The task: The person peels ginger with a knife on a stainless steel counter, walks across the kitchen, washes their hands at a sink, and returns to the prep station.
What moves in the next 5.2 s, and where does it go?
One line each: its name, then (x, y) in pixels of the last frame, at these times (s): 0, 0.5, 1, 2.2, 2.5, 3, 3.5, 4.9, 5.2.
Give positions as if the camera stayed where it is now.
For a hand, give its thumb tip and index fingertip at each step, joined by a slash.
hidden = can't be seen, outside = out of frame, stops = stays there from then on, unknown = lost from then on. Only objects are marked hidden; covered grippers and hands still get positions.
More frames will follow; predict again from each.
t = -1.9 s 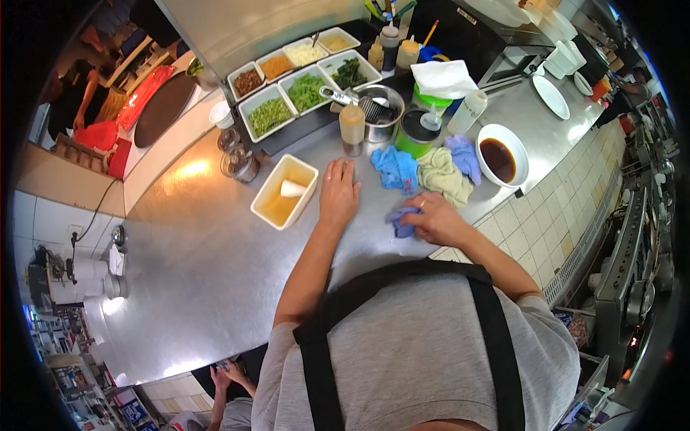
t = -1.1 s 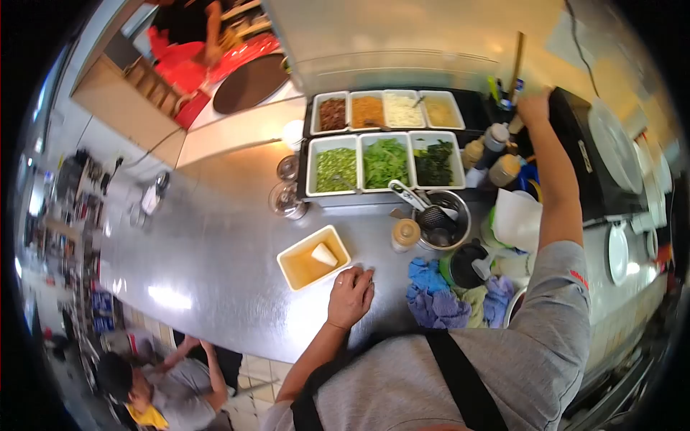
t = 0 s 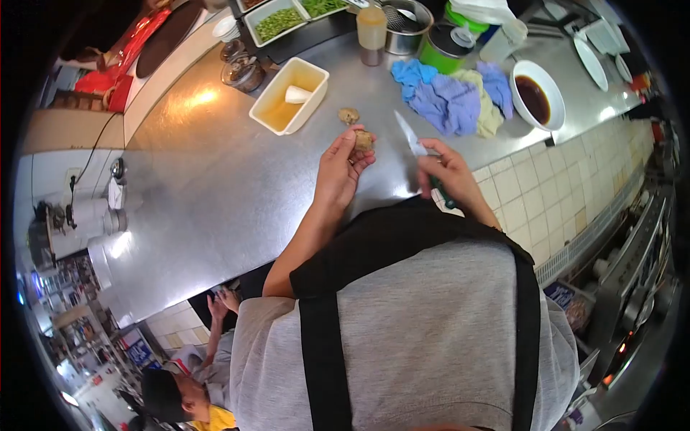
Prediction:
green-handled paring knife: (418, 151) (385, 156) (374, 154) (375, 151) (382, 152) (373, 157) (371, 161) (366, 152) (376, 161)
left hand: (350, 134)/(363, 128) (360, 139)/(365, 128) (354, 142)/(357, 129) (358, 147)/(358, 128) (349, 141)/(353, 124) (353, 146)/(357, 129) (360, 147)/(355, 134) (346, 145)/(351, 133) (351, 149)/(358, 136)
right hand: (419, 162)/(414, 145) (390, 174)/(382, 146) (380, 170)/(373, 143) (376, 157)/(368, 137) (383, 154)/(374, 132) (374, 169)/(365, 140) (367, 154)/(362, 141) (370, 159)/(362, 136) (373, 151)/(367, 141)

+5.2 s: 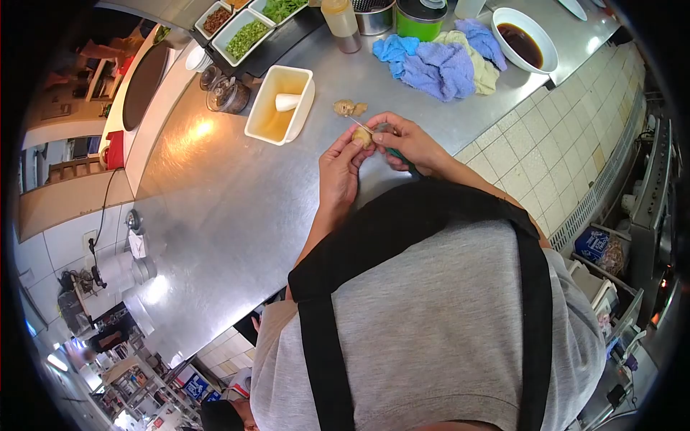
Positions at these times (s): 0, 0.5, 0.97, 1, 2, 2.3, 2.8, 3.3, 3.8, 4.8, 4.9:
green-handled paring knife: (384, 145) (373, 137) (386, 144) (386, 144) (370, 139) (388, 140) (366, 142) (386, 139) (369, 142) stops
right hand: (378, 136)/(369, 128) (378, 147)/(365, 127) (380, 137)/(370, 128) (381, 136)/(370, 127) (376, 145)/(367, 122) (382, 135)/(369, 120) (378, 148)/(364, 121) (381, 133)/(368, 119) (376, 150)/(367, 128) stops

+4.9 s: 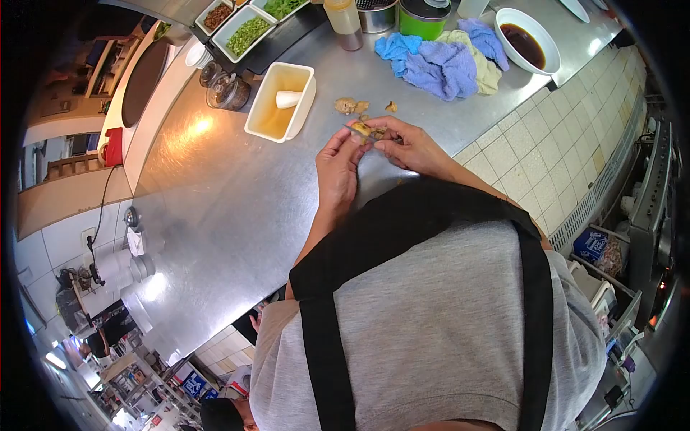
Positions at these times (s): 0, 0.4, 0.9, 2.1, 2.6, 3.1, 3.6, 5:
green-handled paring knife: (371, 139) (373, 141) (388, 137) (375, 142) (390, 143) (369, 143) (371, 144) (374, 137)
small piece of ginger: (359, 129) (363, 136) (364, 133) (361, 140) (352, 137) (360, 133) (358, 140) (309, 146)
small piece of ginger: (345, 106) (345, 106) (345, 106) (345, 106) (345, 106) (345, 106) (345, 106) (359, 125)
right hand: (378, 146)/(368, 128) (377, 144)/(370, 132) (385, 131)/(374, 123) (376, 144)/(368, 131) (384, 139)/(371, 122) (380, 152)/(365, 124) (380, 150)/(367, 137) (381, 145)/(369, 116)

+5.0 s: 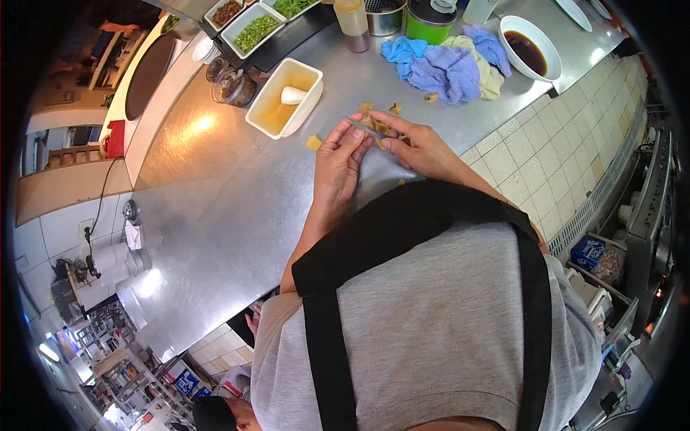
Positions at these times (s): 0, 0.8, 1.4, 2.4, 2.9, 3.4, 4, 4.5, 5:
green-handled paring knife: (378, 136) (391, 138) (374, 140) (395, 138) (374, 138) (375, 140) (379, 133) (370, 142) (371, 137)
small piece of ginger: (363, 124) (359, 130) (362, 132) (367, 133) (367, 134) (367, 141) (358, 134) stops
left hand: (357, 131)/(358, 116) (354, 141)/(352, 119) (359, 140)/(359, 122) (363, 142)/(364, 121) (367, 143)/(367, 123) (368, 146)/(368, 125) (352, 137)/(355, 124) (354, 138)/(353, 125) (359, 140)/(358, 128)
right hand: (385, 144)/(374, 115) (387, 137)/(373, 118) (382, 147)/(372, 124) (390, 132)/(378, 121) (382, 146)/(375, 123) (384, 145)/(377, 129) (384, 143)/(371, 123) (379, 150)/(372, 128) (379, 143)/(376, 127)

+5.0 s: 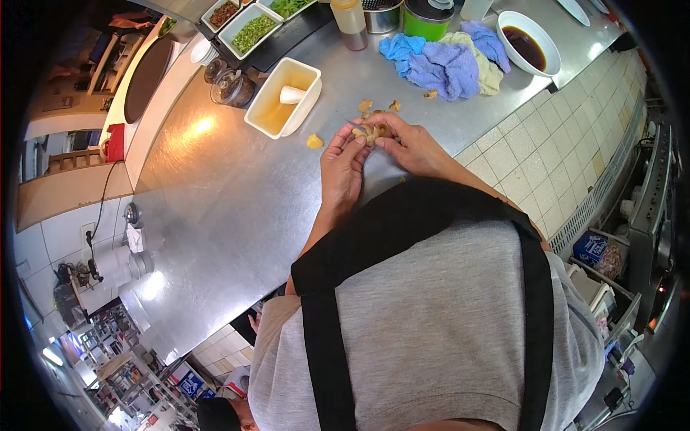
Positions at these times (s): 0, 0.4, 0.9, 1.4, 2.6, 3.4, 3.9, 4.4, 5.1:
green-handled paring knife: (371, 135) (372, 136) (392, 137) (370, 140) (369, 140) (372, 138) (390, 136) (367, 139) (366, 140)
left hand: (359, 138)/(358, 126) (360, 140)/(360, 125) (367, 140)/(365, 121) (351, 135)/(354, 120) (350, 135)/(350, 120) (359, 140)/(361, 128) (351, 139)/(356, 121) stops

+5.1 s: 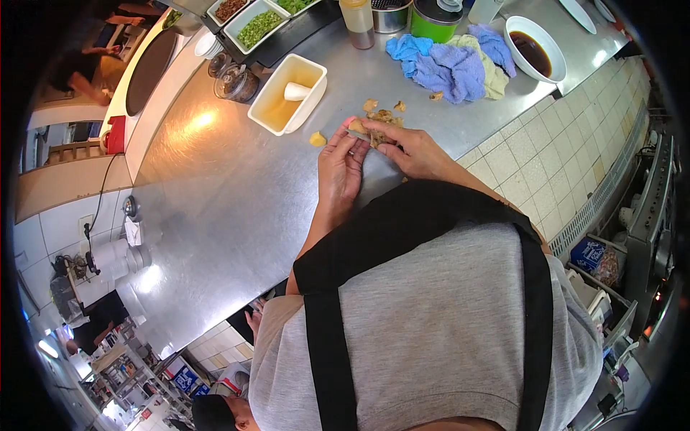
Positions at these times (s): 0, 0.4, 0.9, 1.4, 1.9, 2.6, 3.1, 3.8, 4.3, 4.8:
green-handled paring knife: (371, 140) (374, 137) (374, 136) (390, 144) (377, 136) (380, 127) (380, 124) (370, 141) stops
small piece of ginger: (357, 127) (362, 131) (365, 135) (371, 142) (362, 136) (364, 128) (368, 132) (358, 128) stops
left hand: (354, 136)/(355, 120) (359, 137)/(360, 121) (362, 137)/(364, 122) (363, 146)/(371, 130) (359, 143)/(361, 127) (350, 136)/(356, 123) (356, 138)/(360, 124) stops
right hand: (381, 148)/(369, 123) (382, 143)/(372, 120) (383, 141)/(376, 125) (387, 138)/(378, 129) (385, 143)/(374, 128) (388, 132)/(373, 116) (388, 129)/(375, 112) (381, 148)/(366, 122) stops

